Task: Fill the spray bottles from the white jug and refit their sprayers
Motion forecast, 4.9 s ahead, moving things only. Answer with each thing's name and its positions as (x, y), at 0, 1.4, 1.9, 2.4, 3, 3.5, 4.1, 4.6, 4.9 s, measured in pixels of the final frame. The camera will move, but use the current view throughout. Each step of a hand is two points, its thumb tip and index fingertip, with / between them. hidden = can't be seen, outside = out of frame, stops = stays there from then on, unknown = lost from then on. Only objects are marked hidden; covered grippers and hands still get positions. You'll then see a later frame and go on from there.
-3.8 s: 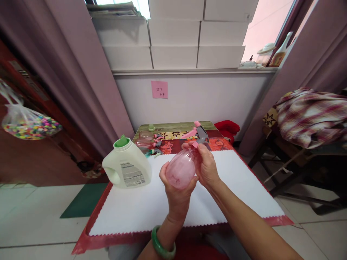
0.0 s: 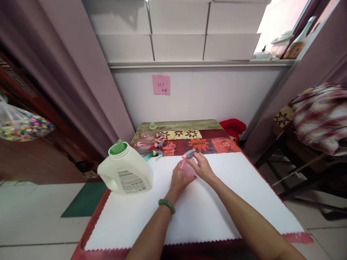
right hand: (187, 159)/(189, 162) (185, 159)/(183, 160) (184, 157)/(184, 160) (185, 157)/(185, 161) (185, 164)/(190, 158) (191, 161)/(192, 153) (187, 159)/(188, 164) (188, 168)/(192, 159) (193, 165)/(196, 158)

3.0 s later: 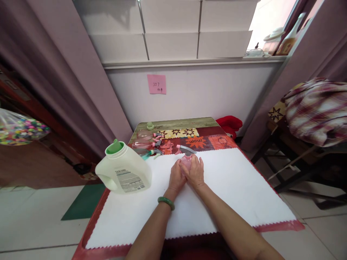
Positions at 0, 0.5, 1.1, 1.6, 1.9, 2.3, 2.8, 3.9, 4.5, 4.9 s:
pink spray bottle: (186, 163) (187, 164) (184, 164) (187, 163) (187, 164) (186, 163) (209, 137) (220, 133) stops
grey and green sprayer head: (156, 152) (156, 152) (156, 152) (156, 152) (156, 152) (156, 152) (156, 152) (156, 152) (154, 152) (168, 147)
left hand: (188, 170)/(185, 162) (193, 173)/(184, 160) (190, 173)/(184, 162) (189, 172)/(183, 159) (193, 175)/(182, 157) (191, 174)/(180, 155) (192, 172)/(181, 157) (195, 177)/(184, 159) (195, 176)/(187, 164) unknown
right hand: (182, 162)/(187, 156) (188, 158)/(189, 151) (184, 156)/(186, 161) (185, 165)/(189, 157) (190, 162)/(192, 155) (183, 157)/(184, 156) (211, 124)/(214, 127) (209, 137)/(219, 131) (154, 155)/(153, 151) (154, 155)/(151, 154)

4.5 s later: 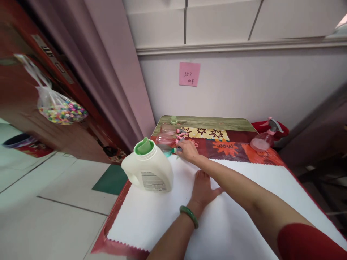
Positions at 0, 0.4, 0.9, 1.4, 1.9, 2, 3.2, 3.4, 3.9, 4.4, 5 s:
teal bottle: (168, 153) (168, 154) (217, 162) (215, 175) (215, 173) (213, 173) (220, 179) (221, 173) (219, 175) (218, 177) (220, 180)
grey and green sprayer head: (178, 150) (196, 148) (226, 145) (222, 151) (227, 153) (220, 148) (238, 158) (242, 154) (239, 151) (239, 155) (235, 155)
right hand: (177, 152)/(177, 148) (177, 152)/(174, 150) (222, 147)/(216, 150) (246, 165)/(244, 160) (247, 157)/(244, 155) (239, 164)/(239, 159) (229, 156)/(222, 153) (229, 151)/(224, 151) (228, 150)/(223, 150) (225, 152)/(223, 150) (223, 156)/(223, 156)

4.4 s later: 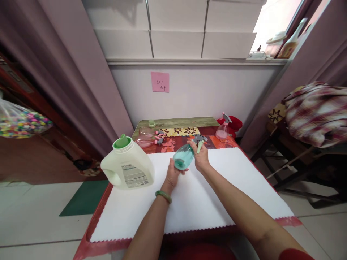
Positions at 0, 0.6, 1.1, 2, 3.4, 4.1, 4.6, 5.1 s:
grey and green sprayer head: (200, 141) (196, 141) (196, 141) (222, 119) (208, 152) stops
left hand: (171, 157)/(182, 159) (175, 157)/(182, 158) (186, 164)/(179, 157) (188, 167)/(180, 156) (191, 166)/(180, 155) (190, 168)/(177, 152) (166, 189)/(158, 179) (114, 192)/(102, 193)
right hand: (190, 140)/(190, 141) (187, 143)/(190, 144) (187, 142)/(190, 143) (210, 122)/(211, 126) (208, 156)/(211, 148) (195, 169)/(197, 161) (186, 169)/(197, 155) (186, 165)/(195, 155)

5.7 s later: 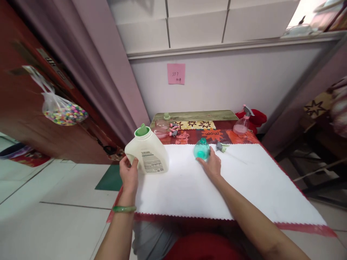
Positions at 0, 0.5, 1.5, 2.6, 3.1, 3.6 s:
white jug with green spout: (147, 152) (153, 151) (167, 148) (159, 151) (162, 146) (164, 145)
right hand: (198, 157)/(210, 147) (180, 169)/(188, 149) (172, 160)/(176, 147) (181, 152)/(182, 142) (183, 150)/(185, 144) (185, 149)/(186, 143)

